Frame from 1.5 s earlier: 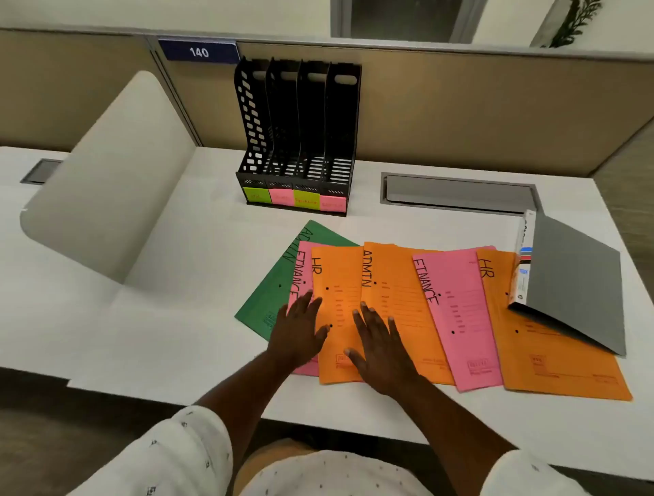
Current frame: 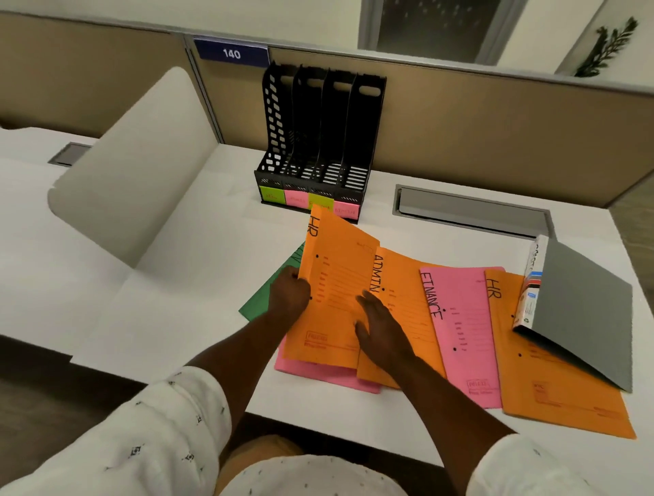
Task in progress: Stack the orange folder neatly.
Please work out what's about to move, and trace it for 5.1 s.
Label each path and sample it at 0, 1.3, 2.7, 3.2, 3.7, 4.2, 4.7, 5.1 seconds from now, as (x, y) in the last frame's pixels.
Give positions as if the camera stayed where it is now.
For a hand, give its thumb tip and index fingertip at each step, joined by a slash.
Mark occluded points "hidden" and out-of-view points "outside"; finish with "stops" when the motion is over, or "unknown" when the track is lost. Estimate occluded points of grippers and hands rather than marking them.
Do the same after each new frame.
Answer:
orange HR folder (Deluxe logo): (335, 291) (202, 266) (184, 262) stops
left hand: (298, 280)/(303, 278) (151, 254)/(152, 238) (243, 283)/(241, 254) (325, 307)/(316, 275) (378, 321)/(367, 287) (432, 333)/(422, 299) (473, 352)/(468, 315) (535, 368)/(501, 335)
right hand: (356, 320)/(360, 294) (220, 276)/(225, 258) (256, 306)/(282, 279) (340, 327)/(364, 300) (403, 338)/(426, 314) (457, 348)/(485, 332) (492, 367)/(523, 354) (552, 396)/(574, 378)

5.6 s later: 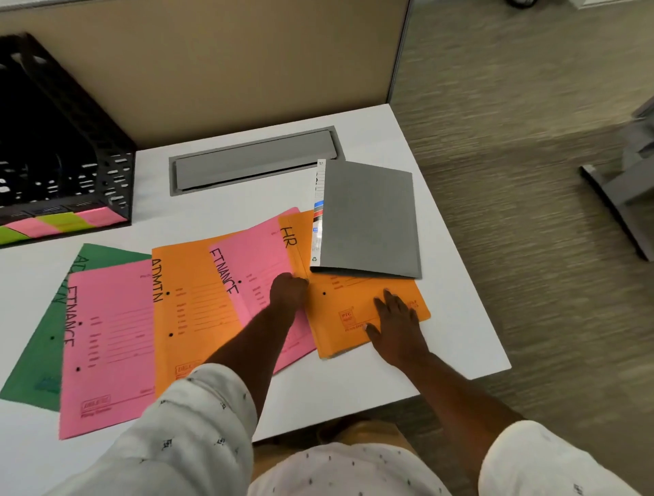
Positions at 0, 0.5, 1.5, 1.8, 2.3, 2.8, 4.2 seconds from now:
orange HR folder (square logo): (353, 289) (347, 286) (225, 341) (202, 349) (160, 350) (64, 350) outside
left hand: (305, 284)/(301, 282) (303, 274)/(300, 274) (148, 344)/(154, 333) (113, 355)/(123, 341) (61, 367)/(70, 343) outside outside
right hand: (368, 323)/(379, 297) (366, 310)/(368, 298) (244, 353)/(262, 327) (230, 353)/(256, 324) (196, 340)/(218, 307) (100, 338)/(121, 301) outside

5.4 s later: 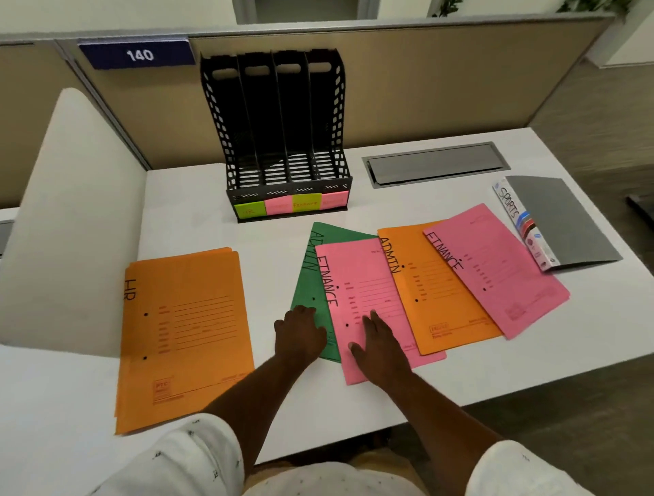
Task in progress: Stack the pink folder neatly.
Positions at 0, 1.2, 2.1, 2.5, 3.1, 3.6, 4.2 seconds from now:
pink FINANCE folder: (368, 304) (358, 305) (450, 289) (493, 275) (492, 268) stops
left hand: (324, 326)/(313, 310) (323, 321)/(328, 324) (419, 313)/(417, 302) (480, 296)/(464, 289) (489, 306)/(463, 281) (467, 306)/(438, 282) (360, 323)/(335, 298)
right hand: (352, 343)/(369, 314) (393, 343)/(398, 314) (510, 299)/(515, 276) (553, 279)/(553, 255) (526, 298)/(518, 277) (502, 300)/(496, 276) (408, 318)/(409, 294)

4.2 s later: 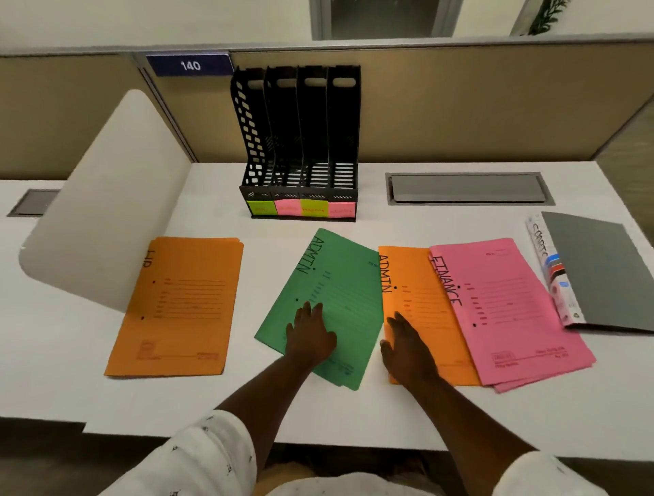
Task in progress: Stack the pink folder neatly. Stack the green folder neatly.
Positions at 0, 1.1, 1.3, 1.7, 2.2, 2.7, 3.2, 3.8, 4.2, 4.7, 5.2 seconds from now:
green ADMIN folder: (327, 304) (305, 302) (291, 302) (292, 303) (328, 299) stops
orange ADMIN folder: (424, 312) (424, 312) (424, 312) (424, 312) (424, 312) (424, 312) (429, 308) (380, 295) (308, 302) (282, 304) (284, 304)
left hand: (327, 332)/(312, 303) (257, 325)/(248, 331) (239, 336)/(234, 323) (234, 340)/(236, 323) (308, 323)/(300, 299) (403, 326)/(391, 314) (404, 301)/(408, 308) (337, 286)/(344, 290) (261, 300)/(266, 292) (244, 327)/(246, 293) (252, 332)/(255, 296)
right hand: (379, 340)/(388, 316) (325, 355)/(341, 331) (312, 355)/(328, 328) (311, 359)/(328, 332) (362, 333)/(385, 311) (428, 341)/(442, 315) (439, 329)/(448, 304) (408, 315)/(425, 300) (344, 319)/(363, 300) (314, 327)/(332, 301) (300, 329)/(323, 309)

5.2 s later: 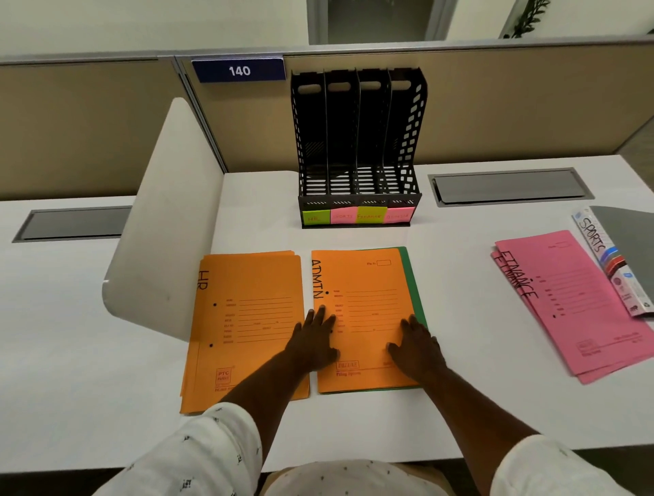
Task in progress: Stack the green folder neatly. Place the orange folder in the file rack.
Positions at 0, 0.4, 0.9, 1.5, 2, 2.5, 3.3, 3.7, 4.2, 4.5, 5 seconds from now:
orange HR folder (square logo): (248, 327) (248, 327) (248, 327) (248, 327) (248, 327) (246, 329) (261, 294) (288, 220) (328, 140) (327, 99) (309, 80)
left hand: (340, 350)/(332, 311) (348, 344)/(334, 307) (348, 353)/(327, 316) (260, 351)/(235, 321) (218, 348)/(193, 328) (201, 336)/(181, 322) (224, 282)/(220, 289) (282, 213)/(266, 222) (336, 143)/(328, 152) (343, 112)/(327, 115) (327, 124)/(305, 93)
right hand: (389, 342)/(405, 319) (384, 344)/(405, 314) (380, 354)/(399, 318) (302, 353)/(323, 318) (257, 365)/(279, 334) (251, 366)/(280, 330) (248, 277)/(270, 266) (280, 134)/(296, 128) (317, 23)/outside outside (307, 1)/outside

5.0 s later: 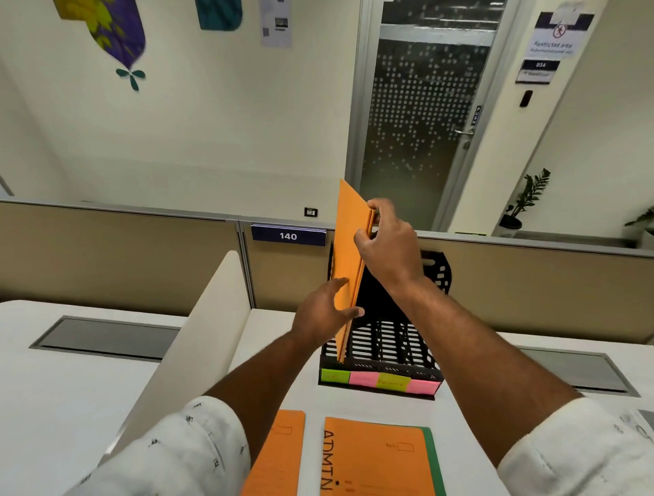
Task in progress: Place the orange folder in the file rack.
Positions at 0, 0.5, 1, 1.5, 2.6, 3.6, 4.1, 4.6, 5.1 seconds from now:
orange HR folder (Deluxe logo): (280, 457) (280, 457) (280, 457) (280, 457) (280, 457) (256, 484) (272, 460) (314, 357) (342, 305)
orange HR folder (square logo): (348, 266) (344, 262) (341, 268) (336, 287) (325, 322) stops
left hand: (362, 308)/(344, 276) (353, 317)/(334, 276) (347, 311)/(327, 272) (340, 322)/(318, 288) outside/(218, 494) outside outside (288, 431)/(286, 438) (327, 373)/(319, 384)
right hand: (359, 228)/(371, 207) (351, 256)/(364, 228) (349, 258)/(360, 230) (332, 301)/(346, 271) outside/(327, 486) outside outside/(293, 487) (304, 325)/(320, 300) (324, 251)/(351, 221)

